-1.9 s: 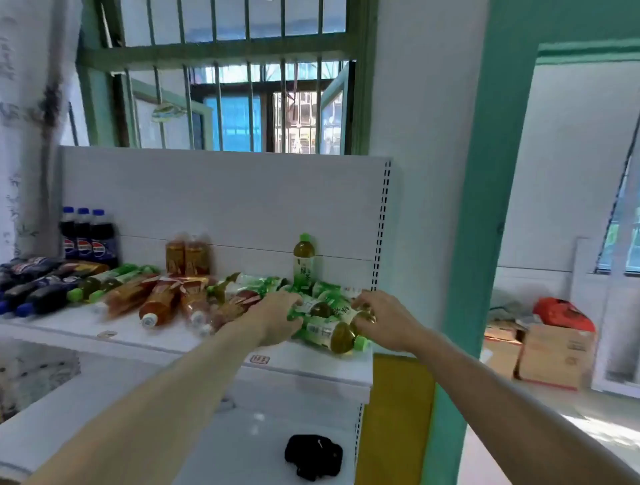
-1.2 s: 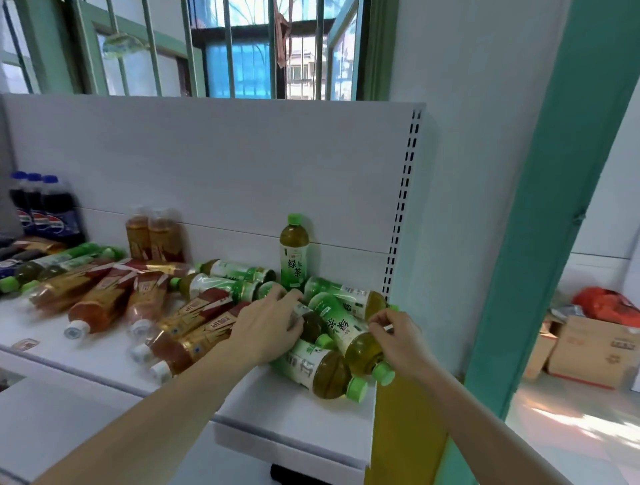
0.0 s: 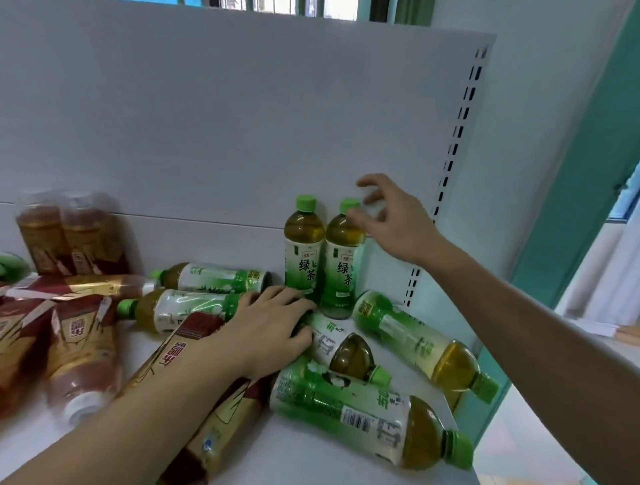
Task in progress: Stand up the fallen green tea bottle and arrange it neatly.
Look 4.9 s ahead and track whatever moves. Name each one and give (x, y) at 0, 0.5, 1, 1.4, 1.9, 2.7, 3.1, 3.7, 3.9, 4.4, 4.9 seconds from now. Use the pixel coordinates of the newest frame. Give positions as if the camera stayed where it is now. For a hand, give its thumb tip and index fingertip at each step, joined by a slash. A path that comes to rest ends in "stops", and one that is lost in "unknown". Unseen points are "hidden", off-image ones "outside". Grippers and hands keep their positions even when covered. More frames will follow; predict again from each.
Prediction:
green tea bottle: (422, 345) (422, 328) (422, 332) (416, 287) (385, 265) stops
green tea bottle: (336, 345) (336, 345) (336, 345) (336, 345) (336, 345) (333, 312) (328, 284) (307, 276) (300, 277) (290, 267) (290, 267)
green tea bottle: (368, 414) (368, 414) (368, 414) (368, 414) (368, 414) (373, 407) (378, 402) (377, 401) (378, 400) (375, 400) (371, 355)
left hand: (313, 322)/(319, 298) (319, 323)/(324, 301) (374, 327)/(363, 311) (370, 324)/(361, 323) (374, 322)/(362, 342) (315, 392)/(319, 347) (320, 382)/(322, 339) (318, 381)/(315, 344) (318, 382)/(313, 344) (317, 383)/(314, 350) (346, 435)/(329, 337)
right hand: (347, 209)/(359, 192) (392, 342)/(379, 289) (456, 302)/(456, 318) (440, 232)/(442, 237) (383, 215)/(375, 213) (368, 317)/(375, 300) (331, 240)/(336, 236) (292, 227)/(298, 220) (289, 228)/(290, 223) (321, 281)/(327, 258) (434, 317)/(434, 315)

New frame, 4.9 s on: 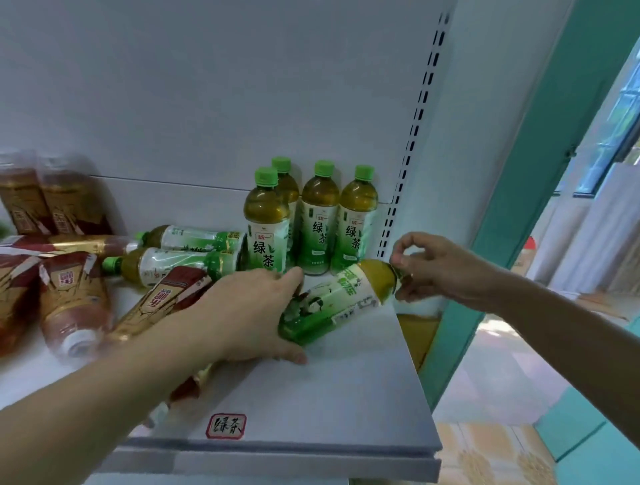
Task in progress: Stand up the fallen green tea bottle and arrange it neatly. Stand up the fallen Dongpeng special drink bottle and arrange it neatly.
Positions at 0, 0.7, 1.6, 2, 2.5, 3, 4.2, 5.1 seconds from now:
green tea bottle: (340, 300) (334, 244) (316, 223) stops
green tea bottle: (170, 266) (170, 266) (170, 266) (180, 265) (161, 222) (129, 214) stops
green tea bottle: (190, 239) (190, 239) (190, 239) (190, 239) (190, 239) (193, 244) (168, 190) (168, 190)
amber Dongpeng drink bottle: (195, 378) (195, 378) (195, 378) (195, 378) (195, 378) (195, 378) (190, 344) (202, 274)
amber Dongpeng drink bottle: (160, 305) (160, 305) (160, 305) (160, 305) (160, 305) (160, 305) (160, 305) (128, 329)
amber Dongpeng drink bottle: (75, 300) (75, 300) (75, 300) (40, 271) (91, 320) (97, 322) (72, 312) (72, 312)
left hand: (314, 359)/(302, 284) (334, 302)/(309, 299) (318, 324)/(319, 305) (109, 279)/(119, 297) (128, 269)/(126, 244) (121, 270)/(132, 266) (107, 272)/(120, 269) (62, 302)/(93, 280)
right hand: (392, 263)/(395, 264) (316, 196)/(311, 190) (290, 135)/(272, 132) (130, 260)/(147, 248) (128, 213)/(159, 171) (170, 201)/(173, 198) (217, 301)/(177, 277) (154, 348)/(103, 312)

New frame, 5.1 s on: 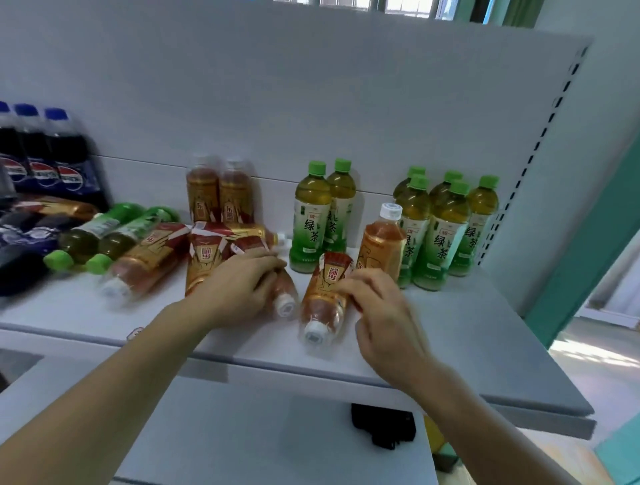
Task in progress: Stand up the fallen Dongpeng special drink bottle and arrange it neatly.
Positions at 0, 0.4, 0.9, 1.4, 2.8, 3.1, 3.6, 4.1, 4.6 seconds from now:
amber Dongpeng drink bottle: (326, 295) (313, 252) (300, 242) stops
amber Dongpeng drink bottle: (270, 280) (270, 280) (257, 272) (254, 234) (211, 199) stops
amber Dongpeng drink bottle: (147, 261) (147, 261) (147, 261) (147, 261) (147, 261) (158, 249) (206, 258) (215, 254) (228, 252)
amber Dongpeng drink bottle: (240, 234) (240, 234) (240, 234) (240, 234) (240, 234) (240, 234) (214, 242) (187, 246) (133, 248)
left hand: (276, 272)/(286, 258) (204, 254)/(221, 247) (191, 261)/(214, 241) (188, 255)/(211, 242) (134, 234)/(166, 225) (134, 228)/(155, 229) (198, 221)/(208, 214) (174, 252)/(197, 227) (140, 273)/(126, 253)
right hand: (362, 308)/(337, 277) (293, 244)/(302, 206) (248, 290)/(276, 264) (233, 190)/(265, 175) (90, 218)/(117, 205) (108, 271)/(143, 238) (175, 190)/(183, 190) (166, 192)/(171, 185) (136, 243)/(153, 247)

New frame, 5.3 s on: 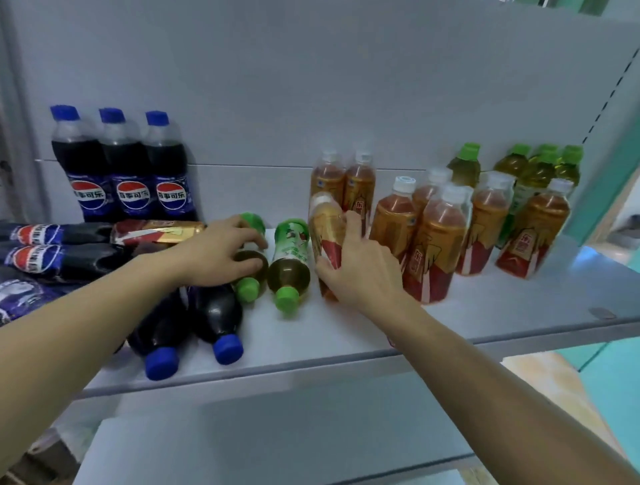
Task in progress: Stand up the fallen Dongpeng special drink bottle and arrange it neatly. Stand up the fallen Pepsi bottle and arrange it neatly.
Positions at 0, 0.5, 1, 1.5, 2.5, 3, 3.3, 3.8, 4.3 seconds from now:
green tea bottle: (290, 263) (290, 263) (277, 240) (301, 218) (278, 230) stops
green tea bottle: (250, 258) (250, 258) (250, 258) (250, 258) (250, 207) (229, 202) stops
amber Dongpeng drink bottle: (329, 243) (349, 235) (337, 243) stops
Pepsi bottle: (215, 305) (215, 305) (215, 305) (215, 305) (215, 305) (215, 305) (203, 288) (192, 225) (168, 202)
Pepsi bottle: (25, 300) (25, 300) (25, 300) (25, 300) (25, 300) (25, 300) (25, 300) (74, 303) (66, 294)
left hand: (261, 266)/(266, 250) (254, 266)/(262, 250) (228, 268)/(252, 242) (219, 258)/(236, 246) (219, 261)/(229, 260) (198, 207)/(214, 204) (56, 287)/(97, 271) (90, 284)/(118, 279) (119, 277)/(121, 291)
right hand: (321, 252)/(348, 209) (330, 268)/(365, 236) (271, 247)/(285, 226) (285, 161)/(299, 153) (233, 155)/(238, 148) (187, 262)/(208, 246) (208, 339)/(203, 274) (178, 182)/(193, 159) (173, 144)/(183, 116)

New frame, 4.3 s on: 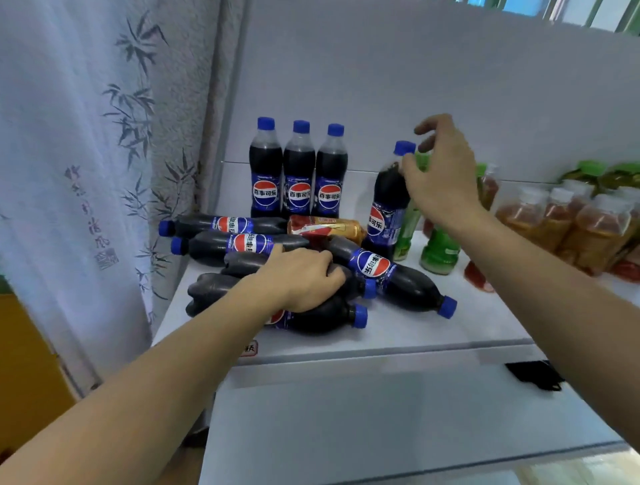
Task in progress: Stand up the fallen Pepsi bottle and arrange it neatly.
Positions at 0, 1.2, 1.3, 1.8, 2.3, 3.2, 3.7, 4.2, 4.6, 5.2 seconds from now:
Pepsi bottle: (388, 203) (393, 176) stops
Pepsi bottle: (388, 277) (397, 227) (393, 195) stops
Pepsi bottle: (300, 275) (297, 274) (300, 275) (321, 277) (322, 223) (316, 218) stops
Pepsi bottle: (278, 308) (278, 308) (278, 308) (297, 315) (277, 310) (287, 302) (312, 248) (352, 252) (359, 253) (359, 253)
Pepsi bottle: (240, 245) (240, 245) (240, 245) (240, 245) (240, 245) (240, 245) (240, 245) (240, 245) (226, 249) (289, 203)
left hand: (344, 263)/(327, 275) (350, 273)/(340, 276) (348, 272)/(342, 275) (307, 346)/(309, 289) (294, 344)/(299, 287) (236, 325)/(251, 280) (305, 323)/(313, 276) (317, 321)/(318, 295) (189, 280)/(195, 279) (200, 232)/(213, 229)
right hand: (405, 156)/(415, 134) (401, 164)/(423, 136) (415, 171)/(424, 150) (341, 287)/(330, 268) (308, 162)/(325, 165) (325, 262)/(330, 292) (276, 161)/(309, 149) (349, 179)/(385, 154) (240, 273)/(236, 223) (266, 213)/(299, 194)

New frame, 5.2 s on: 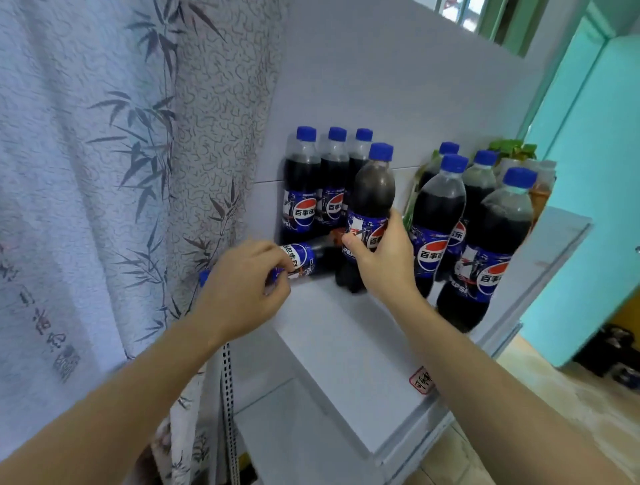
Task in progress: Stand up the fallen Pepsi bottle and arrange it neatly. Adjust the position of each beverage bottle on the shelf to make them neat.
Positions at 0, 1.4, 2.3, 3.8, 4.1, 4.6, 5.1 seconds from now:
amber Dongpeng drink bottle: (338, 238) hidden hidden (358, 235) (384, 234) (409, 232) (419, 230)
Pepsi bottle: (434, 228) (434, 228) (427, 237) (318, 236) stops
Pepsi bottle: (487, 252) (487, 252) (470, 248) (382, 247) stops
Pepsi bottle: (285, 262) (296, 212) (317, 166) stops
left hand: (282, 276)/(287, 268) (252, 281)/(258, 281) (438, 276)/(417, 231) (335, 307)/(273, 300) (330, 311)/(270, 305) (324, 316)/(283, 305) (465, 342)/(458, 344)
right hand: (345, 235)/(374, 207) (291, 242)/(315, 204) (465, 300)/(463, 252) (378, 239)/(363, 206) (398, 218)/(372, 209) (431, 213)/(408, 182) (476, 295)/(472, 286)

